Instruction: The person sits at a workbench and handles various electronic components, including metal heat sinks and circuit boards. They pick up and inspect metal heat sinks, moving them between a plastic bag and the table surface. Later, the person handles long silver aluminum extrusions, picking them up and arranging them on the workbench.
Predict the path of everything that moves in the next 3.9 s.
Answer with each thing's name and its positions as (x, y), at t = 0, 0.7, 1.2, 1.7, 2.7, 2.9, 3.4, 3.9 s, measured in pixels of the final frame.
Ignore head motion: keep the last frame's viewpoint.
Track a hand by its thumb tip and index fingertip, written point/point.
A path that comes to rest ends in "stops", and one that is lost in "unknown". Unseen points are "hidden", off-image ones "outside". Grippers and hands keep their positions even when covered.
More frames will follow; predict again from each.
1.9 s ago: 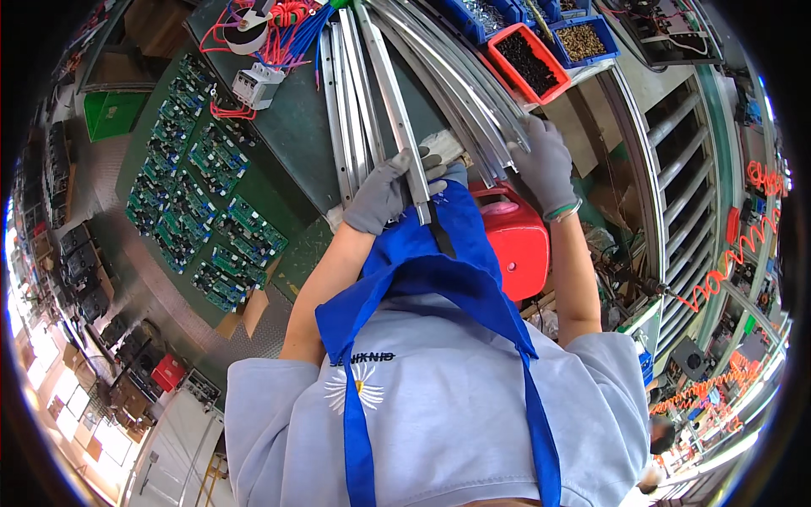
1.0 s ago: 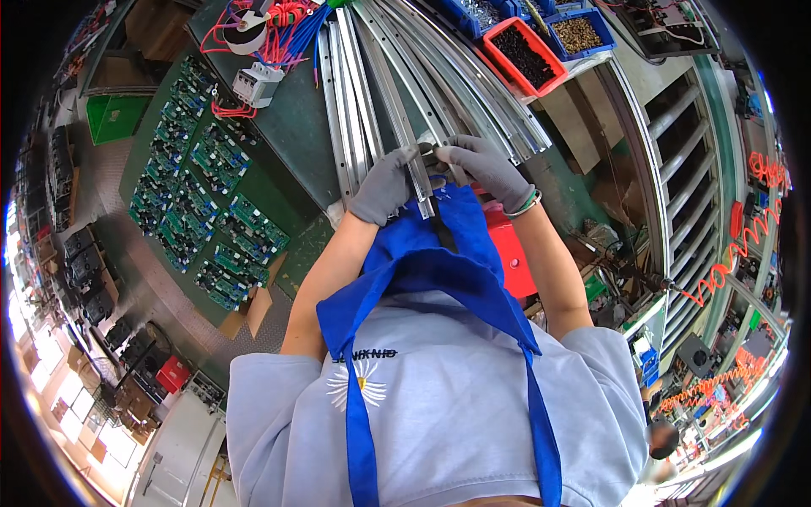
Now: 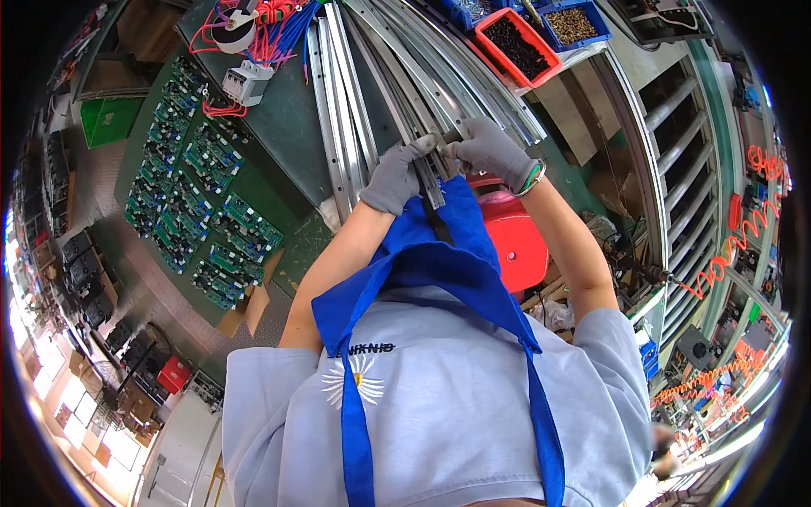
silver aluminum extrusion: (397, 108) (388, 112) (359, 116) (374, 114) (388, 105) stops
silver aluminum extrusion: (423, 79) (437, 72) (445, 45) (471, 54) hidden hidden hidden hidden
silver aluminum extrusion: hidden (400, 95) (379, 98) (389, 92) (429, 69) (427, 49) (435, 53) hidden
left hand: (424, 140)/(436, 136) (415, 146)/(428, 142) (382, 161)/(388, 147) (409, 156)/(417, 152) (409, 142)/(422, 138) (408, 142)/(424, 133) (414, 143)/(423, 138) (423, 144)/(422, 143)
right hand: (448, 151)/(457, 154) (477, 135)/(480, 142) (511, 106)/(518, 110) (513, 143)/(515, 135) (485, 139)/(488, 124) (506, 121)/(512, 102) (438, 188)/(440, 195) (445, 183)/(447, 188)

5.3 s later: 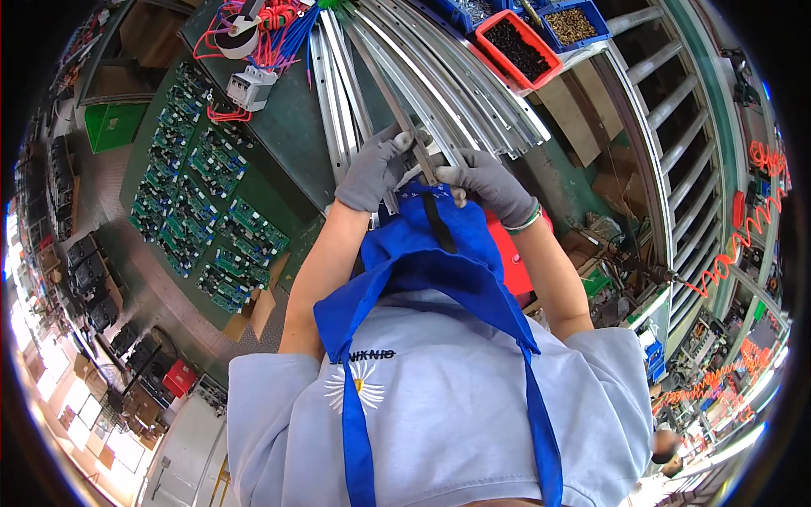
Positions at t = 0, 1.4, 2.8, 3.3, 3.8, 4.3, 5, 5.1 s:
silver aluminum extrusion: hidden hidden (392, 97) (445, 76) (441, 79) (441, 79) hidden hidden
bundle of silver aluminum extrusions: (340, 108) (340, 108) (340, 108) (340, 108) (340, 108) (340, 108) (350, 130) (349, 128)
left hand: (403, 134)/(419, 124) (434, 133)/(426, 137) (418, 142)/(422, 141) (417, 137)/(421, 133) (421, 137)/(424, 136) (417, 148)/(410, 146) (370, 160)/(372, 161) (361, 151)/(380, 153)
right hand: (440, 172)/(436, 171) (470, 158)/(473, 147) (442, 191)/(438, 193) (487, 151)/(486, 147) (446, 172)/(444, 175) (419, 166)/(423, 162) (370, 211)/(371, 224) (371, 210)/(373, 225)

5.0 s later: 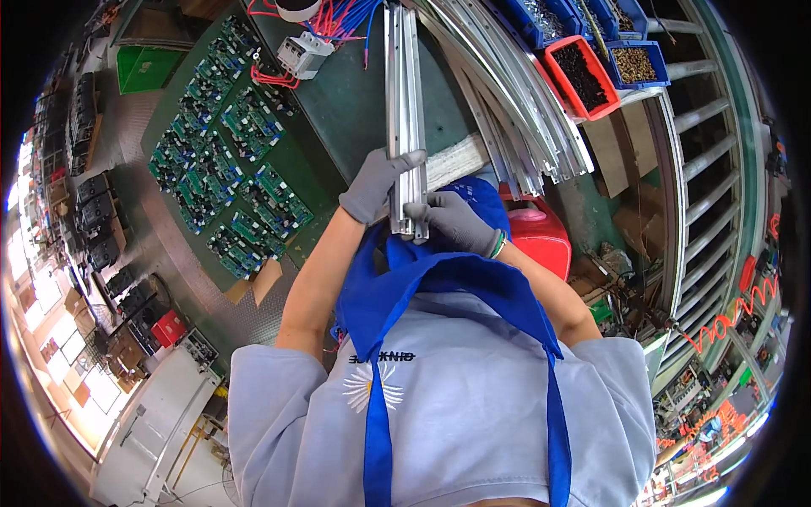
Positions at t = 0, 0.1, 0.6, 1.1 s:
bundle of silver aluminum extrusions: (405, 120) (407, 119) (428, 121) (434, 122)
left hand: (417, 154)/(416, 154) (411, 144)/(428, 148) (432, 153)/(443, 149) (437, 149)/(448, 150)
right hand: (408, 206)/(404, 218) (410, 206)/(407, 219) (465, 194)/(452, 207) (490, 173)/(480, 177)

